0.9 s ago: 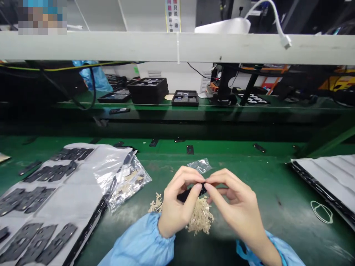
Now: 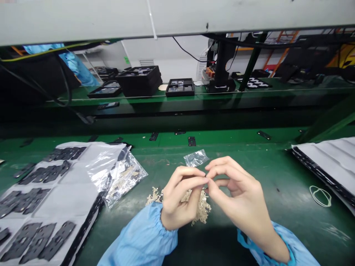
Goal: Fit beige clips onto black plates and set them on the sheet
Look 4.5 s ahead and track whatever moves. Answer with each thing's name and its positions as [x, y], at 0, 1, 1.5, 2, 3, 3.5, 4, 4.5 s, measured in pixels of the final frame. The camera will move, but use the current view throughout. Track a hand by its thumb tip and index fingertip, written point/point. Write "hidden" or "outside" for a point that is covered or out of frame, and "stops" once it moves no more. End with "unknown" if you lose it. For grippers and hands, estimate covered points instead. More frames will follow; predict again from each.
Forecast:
black plate: hidden [185, 188] [186, 187] [187, 184] [189, 179] [203, 178] [205, 179] [197, 181]
left hand: [199, 183]/[208, 181] [199, 181]/[203, 179] [197, 179]/[204, 174] [193, 177]/[200, 170] [195, 172]/[191, 149] [201, 177]/[203, 179] [203, 183]/[205, 186] [200, 176]/[197, 170]
right hand: [211, 182]/[207, 181] [212, 182]/[204, 180] [209, 181]/[204, 178] [206, 172]/[206, 174] [201, 176]/[200, 171] [210, 180]/[203, 181] [218, 189]/[202, 185] [207, 177]/[204, 178]

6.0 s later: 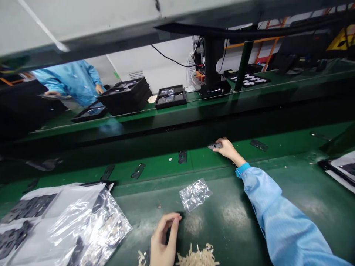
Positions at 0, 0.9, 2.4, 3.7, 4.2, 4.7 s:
black plate: [168, 235] [178, 229] [168, 244] [128, 250] outside outside
black plate: [215, 146] [188, 235] [135, 252] [148, 265] outside outside
black plate: [183, 157] [183, 157] [193, 155] [164, 226] [136, 263] outside
left hand: [179, 218]/[180, 219] [183, 225]/[185, 209] [154, 209]/[173, 210] [136, 239]/[132, 235] outside outside
right hand: [214, 148]/[215, 144] [192, 219]/[188, 231] [191, 159]/[193, 157] [174, 234]/[182, 222] unknown

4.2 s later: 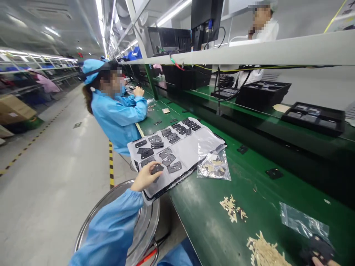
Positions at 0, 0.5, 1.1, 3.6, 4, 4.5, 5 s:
black plate: [157, 168] [157, 175] [157, 183] stops
black plate: [265, 215] [246, 208] hidden [256, 207] [227, 193] [237, 208] [237, 207]
black plate: [271, 207] [248, 201] [189, 158] stops
left hand: [165, 173]/[163, 166] [170, 175]/[174, 172] [186, 160]/[188, 155] [259, 202]/[259, 203] [235, 190]/[237, 188] [243, 215]/[242, 214] [245, 212]/[249, 211]

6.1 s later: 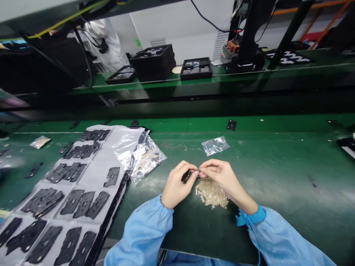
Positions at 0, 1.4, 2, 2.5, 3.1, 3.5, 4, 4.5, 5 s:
black plate: [187, 176] [196, 174] [197, 173] [195, 171] [197, 175] [197, 175] [198, 176] [198, 176] [201, 180]
small beige-backed clip: [199, 171] [207, 171] [209, 170] [207, 168] [210, 170] [208, 172] [212, 169] [219, 161] [216, 163]
left hand: [195, 172]/[198, 172] [206, 173]/[208, 176] [206, 171]/[208, 174] [205, 171]/[206, 172] [208, 171]/[209, 172] [204, 171]/[207, 174] [209, 173]/[210, 175] [208, 173]/[208, 178] [210, 178]/[213, 181]
right hand: [201, 169]/[202, 168] [210, 171]/[206, 173] [212, 167]/[211, 171] [219, 178]/[210, 179] [213, 169]/[212, 173] [212, 171]/[211, 173] [214, 168]/[214, 171] [221, 162]/[221, 163] [218, 163]/[218, 165]

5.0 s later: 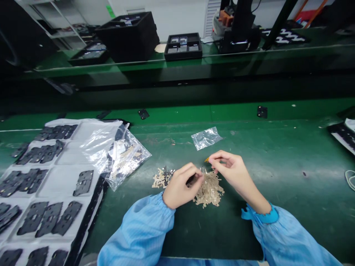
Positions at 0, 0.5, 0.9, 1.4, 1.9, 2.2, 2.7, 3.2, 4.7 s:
black plate: [191, 180] [189, 179] [184, 170] [188, 172] [181, 160] [182, 160] [183, 161] stops
small beige-backed clip: [207, 160] [201, 169] [198, 162] [201, 168] [192, 167] [194, 168] [194, 170] [194, 170] hidden
left hand: [200, 177]/[203, 179] [199, 173]/[204, 169] [194, 166]/[198, 163] [197, 167]/[199, 166] [182, 157]/[181, 154] [183, 157]/[181, 152] [184, 158]/[182, 152] [185, 158]/[183, 153] [186, 159]/[185, 154]
right hand: [209, 160]/[209, 162] [203, 167]/[202, 170] [203, 164]/[201, 164] [202, 167]/[203, 168] [202, 167]/[195, 170] [201, 168]/[197, 179] [202, 168]/[197, 178] [202, 167]/[196, 173] [204, 166]/[198, 168]

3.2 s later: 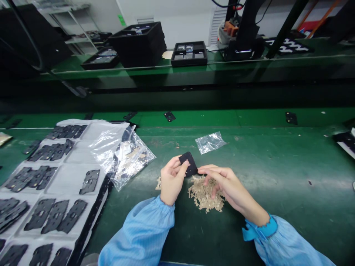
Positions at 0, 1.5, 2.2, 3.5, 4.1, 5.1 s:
black plate: [188, 164] [190, 166] [192, 167] [193, 168] [207, 175] [205, 182]
left hand: [190, 161]/[188, 156] [190, 162]/[189, 157] [193, 164]/[192, 159] [194, 165]/[194, 160] [213, 188]/[211, 186] [217, 195]/[212, 194]
right hand: [206, 171]/[200, 177] [209, 170]/[202, 172] [202, 174]/[202, 176] [204, 169]/[203, 166] [211, 168]/[211, 168] [210, 174]/[210, 175]

